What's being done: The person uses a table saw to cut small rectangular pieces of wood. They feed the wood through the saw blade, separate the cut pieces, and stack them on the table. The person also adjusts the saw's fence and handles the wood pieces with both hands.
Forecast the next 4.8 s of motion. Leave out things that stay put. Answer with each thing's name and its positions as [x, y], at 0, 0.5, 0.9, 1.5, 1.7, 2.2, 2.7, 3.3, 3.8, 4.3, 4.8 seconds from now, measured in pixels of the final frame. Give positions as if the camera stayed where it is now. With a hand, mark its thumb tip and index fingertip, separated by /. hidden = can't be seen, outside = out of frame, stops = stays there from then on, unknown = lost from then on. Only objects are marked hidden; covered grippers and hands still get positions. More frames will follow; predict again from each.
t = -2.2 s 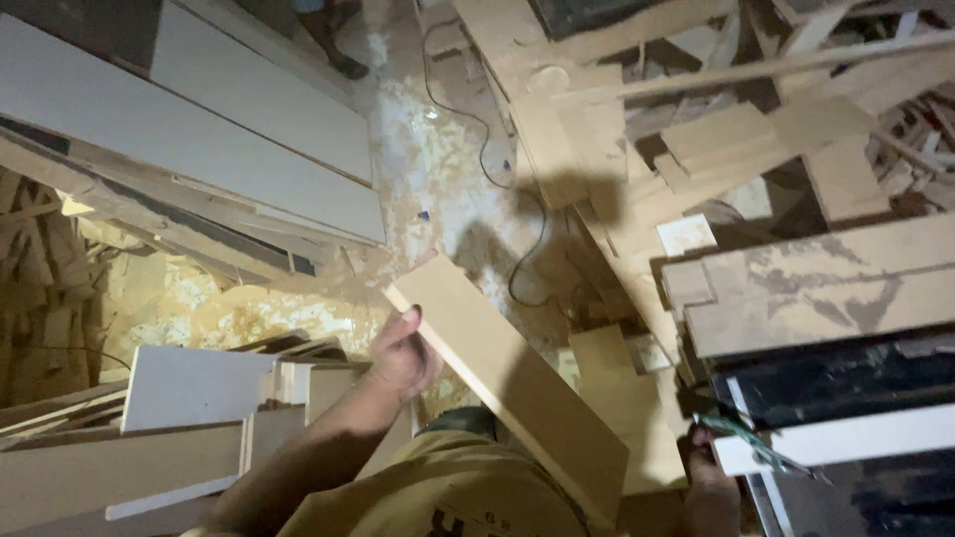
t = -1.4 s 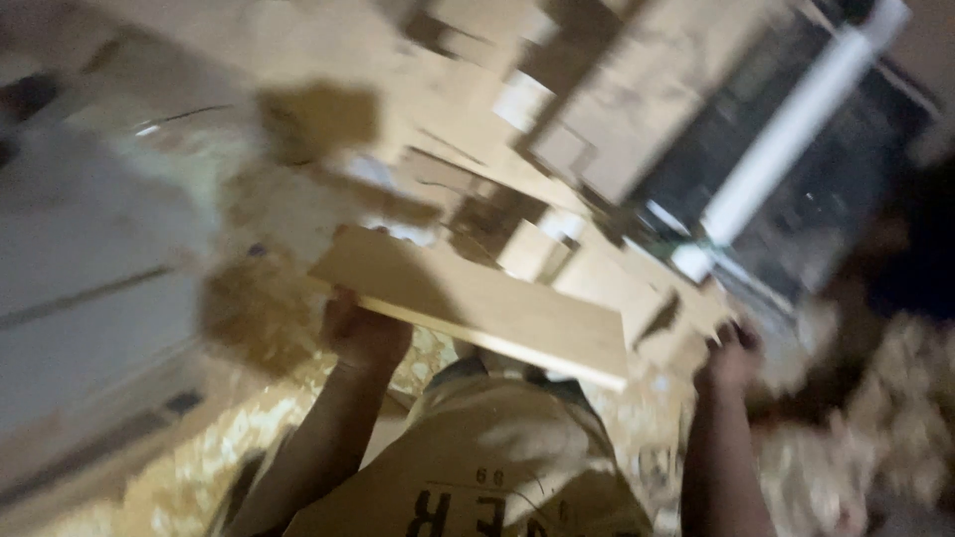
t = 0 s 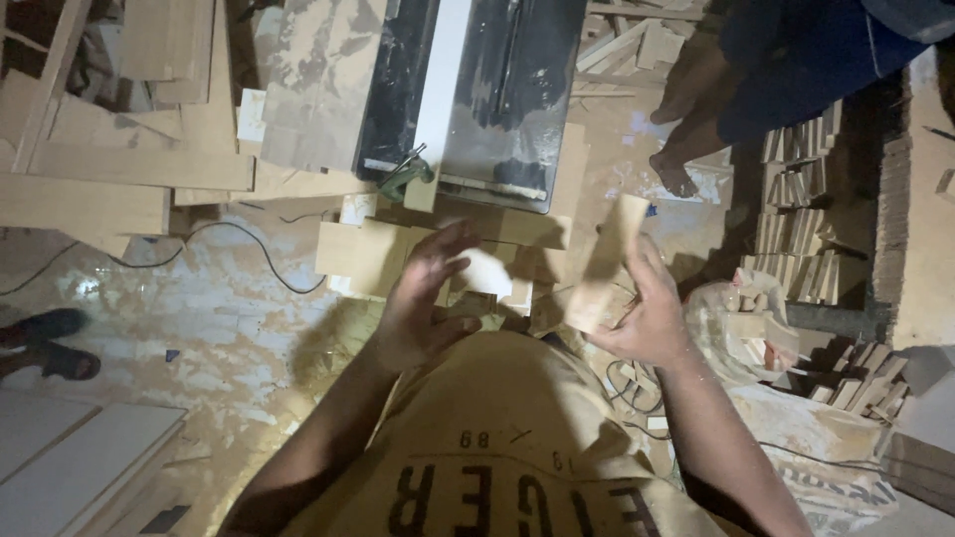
long light wooden board: [607, 265] [545, 240] [551, 201] [535, 179] [534, 174] [542, 165] [543, 149] [545, 125] [551, 115] [555, 100] [558, 86]
left hand: [484, 325]/[464, 239] [483, 295]/[473, 203] [456, 263]/[459, 230] [465, 187]/[462, 164] [465, 178]/[457, 159] [459, 187]/[461, 160] [456, 188]/[465, 144] [451, 169]/[468, 119] [478, 144]/[473, 110] [468, 128]/[470, 95] [473, 109]/[476, 79]
right hand: [581, 318]/[607, 247] [574, 299]/[591, 225] [554, 246]/[558, 186] [535, 214]/[531, 162] [533, 206]/[554, 162] [608, 188]/[633, 202] [600, 173]/[593, 171] [606, 149]/[594, 149] [603, 138]/[596, 137] [608, 121]/[601, 120] [611, 106]/[604, 108]

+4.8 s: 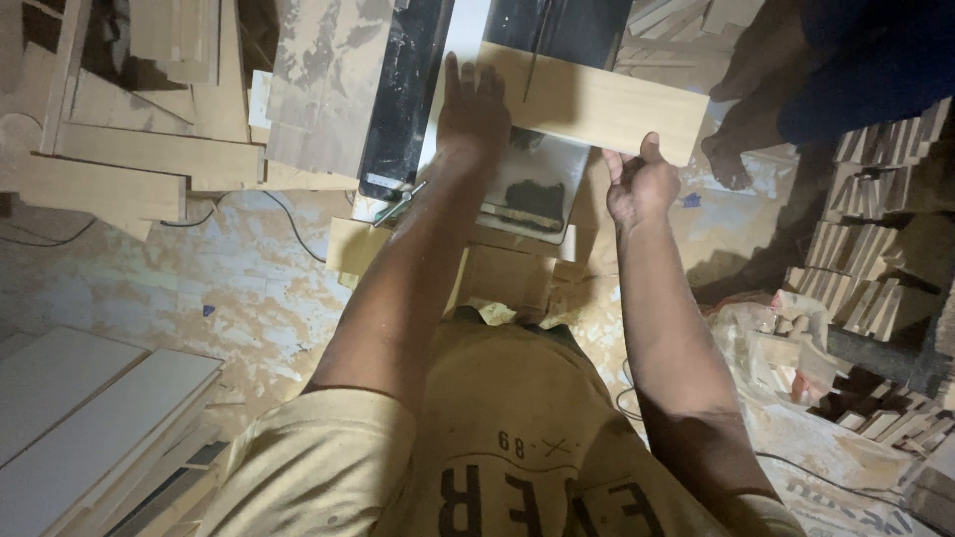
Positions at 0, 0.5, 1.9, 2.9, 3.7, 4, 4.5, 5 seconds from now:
long light wooden board: [591, 104] [595, 92] [717, 291] [703, 352] [708, 319] [690, 320] [646, 362] [608, 332]
small cut wood block: hidden hidden outside hidden [215, 123] [324, 283] [382, 264] [384, 273]
left hand: [493, 123]/[499, 86] [508, 103]/[503, 67] outside unknown
right hand: [650, 136]/[642, 134] [655, 122]/[647, 120] [739, 322]/[750, 308] [719, 381]/[745, 369] [731, 354]/[727, 332] [709, 356]/[712, 336] [658, 402]/[669, 394] [637, 366]/[638, 356]

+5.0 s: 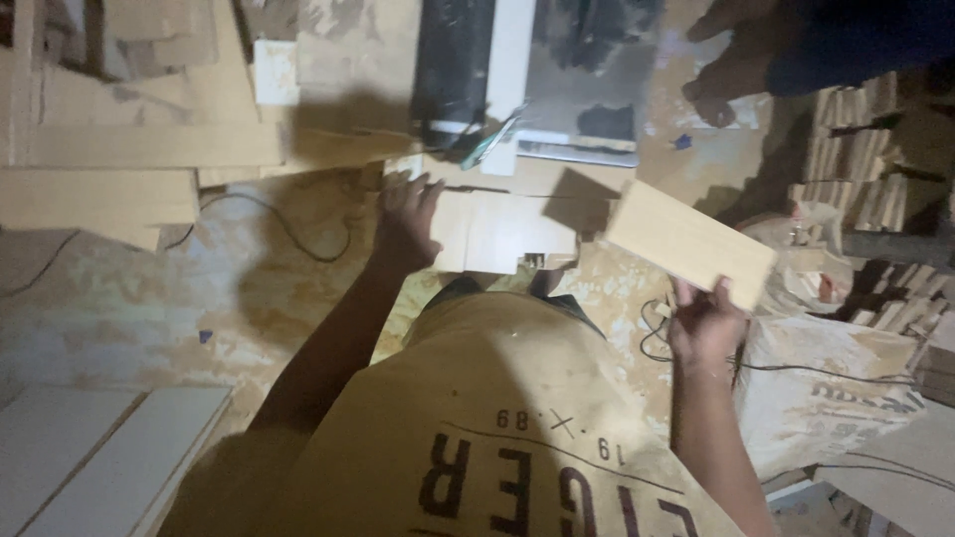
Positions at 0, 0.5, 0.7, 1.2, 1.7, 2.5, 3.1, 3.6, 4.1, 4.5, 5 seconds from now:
long light wooden board: [691, 245] [602, 159] [597, 154] [602, 139] [614, 124] [607, 75] [610, 48] [619, 29] [617, 12] [619, 4] [661, 6]
small cut wood block: [449, 230] [439, 213] stops
left hand: [441, 245]/[441, 181] [498, 256]/[491, 214] [530, 232]/[532, 190] [531, 178]/[528, 132] [540, 171]/[536, 135] [539, 109]/[526, 73] [540, 87]/[528, 77] [557, 63]/[540, 51] [554, 52]/[540, 31] [553, 42]/[540, 25] [560, 20]/[543, 8]
right hand: [730, 269]/[726, 261] [656, 176]/[681, 167] [646, 176]/[675, 159] [657, 163]/[677, 140] [655, 154]/[675, 135] [663, 105]/[683, 90] [666, 82]/[685, 70] [672, 59]/[688, 51] [678, 40]/[692, 29] [680, 30]/[695, 22] [696, 34]/[707, 27]

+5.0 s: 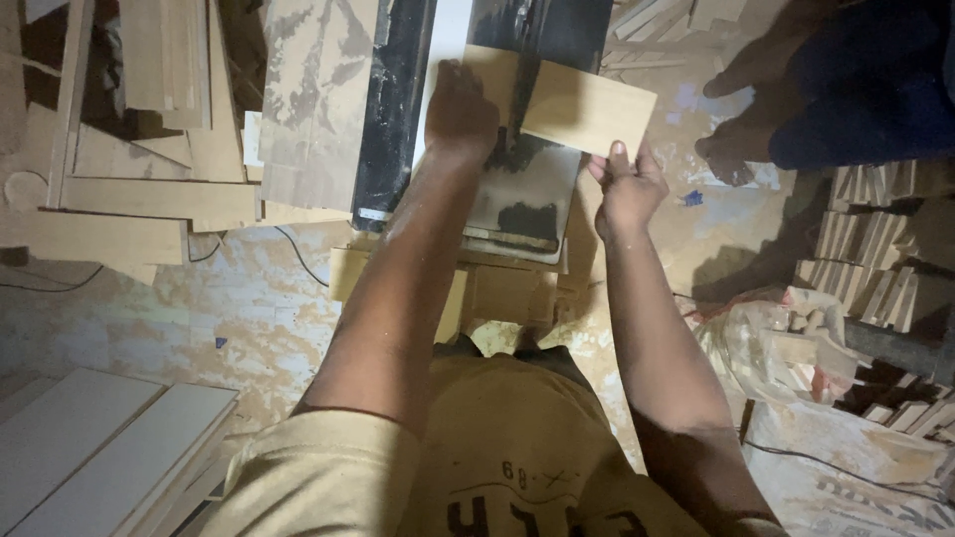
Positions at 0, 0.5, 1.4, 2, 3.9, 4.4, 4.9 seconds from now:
long light wooden board: [588, 113] [649, 261] [677, 332] [675, 339] [672, 362] [649, 334] [616, 359]
small cut wood block: [491, 84] [494, 51] [507, 10] outside hidden [192, 204] [358, 298]
left hand: [490, 121]/[481, 105] [496, 82]/[485, 71] [484, 7]/[492, 27] outside unknown
right hand: [617, 145]/[639, 134] [672, 291]/[682, 275] [698, 370]/[703, 361] [696, 378]/[702, 367] [691, 398]/[690, 400] [667, 369]/[670, 365] [638, 393]/[640, 390]

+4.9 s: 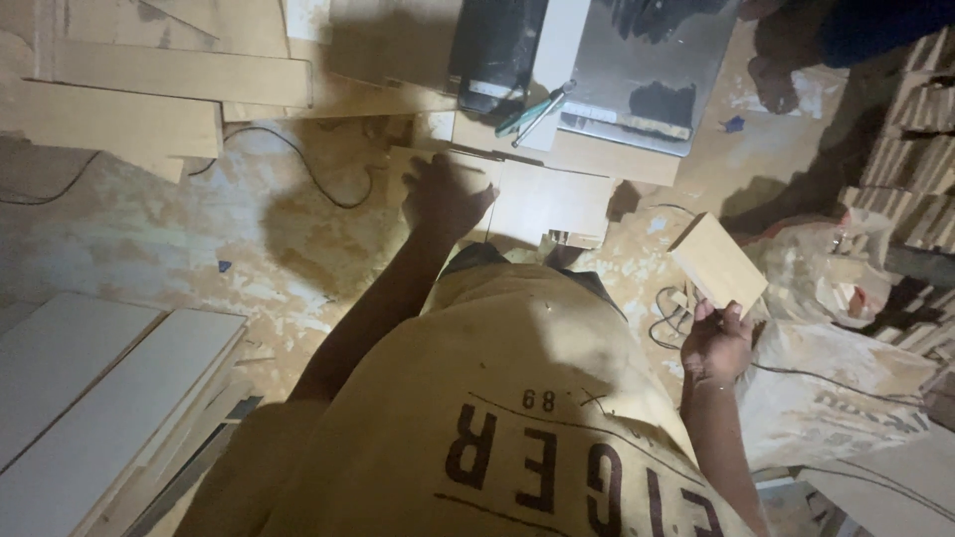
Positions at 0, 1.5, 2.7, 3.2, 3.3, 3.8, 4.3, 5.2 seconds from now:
long light wooden board: [719, 265] [688, 182] [622, 117] [633, 111] [635, 107] [646, 67] [657, 31] outside
left hand: [502, 188]/[444, 163] [610, 247]/[614, 190] [585, 195]/[577, 172] [591, 134]/[592, 99] [585, 140]/[594, 102] [590, 120]/[594, 66] [580, 94]/[598, 43] [621, 17]/outside
right hand: [743, 298]/[744, 296] [720, 243]/[721, 227] [644, 169]/[681, 136] [656, 160]/[676, 137] [659, 156]/[679, 136] [675, 118]/[684, 113] [682, 84]/[690, 76] [697, 53]/[703, 37]

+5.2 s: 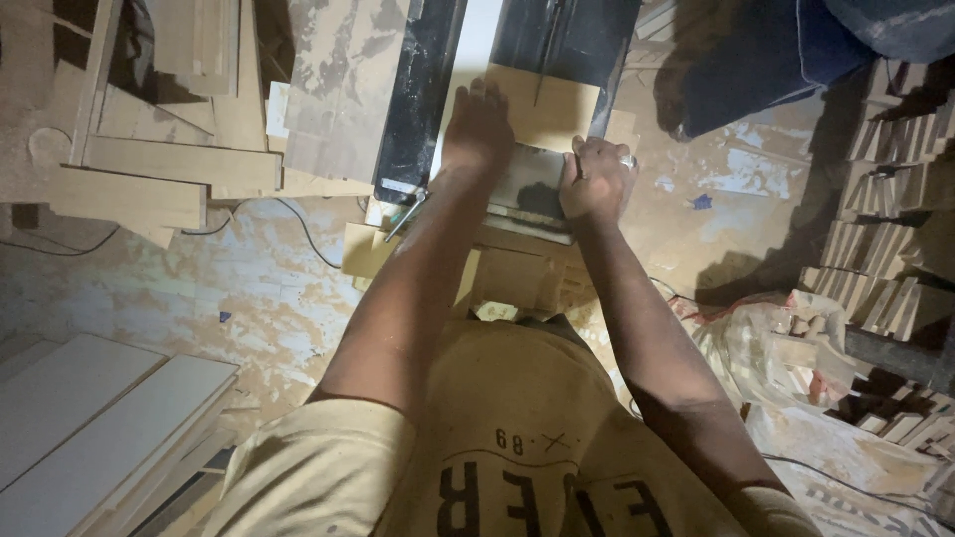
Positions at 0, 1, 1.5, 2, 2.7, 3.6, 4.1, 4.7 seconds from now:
long light wooden board: [540, 109] [553, 81] [585, 65] [604, 54] [665, 199] [672, 302] [660, 320] [655, 310]
small cut wood block: hidden hidden [521, 58] [528, 29] outside outside [433, 47] [258, 211]
left hand: [503, 128]/[501, 93] [505, 97]/[512, 60] [497, 86]/[514, 45] [502, 67]/[518, 13] [527, 2]/outside outside unknown
right hand: [569, 157]/[576, 144] [581, 127]/[582, 114] [588, 108]/[594, 95] [601, 83]/[639, 72] [660, 220]/[675, 217] [666, 320]/[676, 320] [644, 339]/[653, 344] [657, 324]/[674, 326]

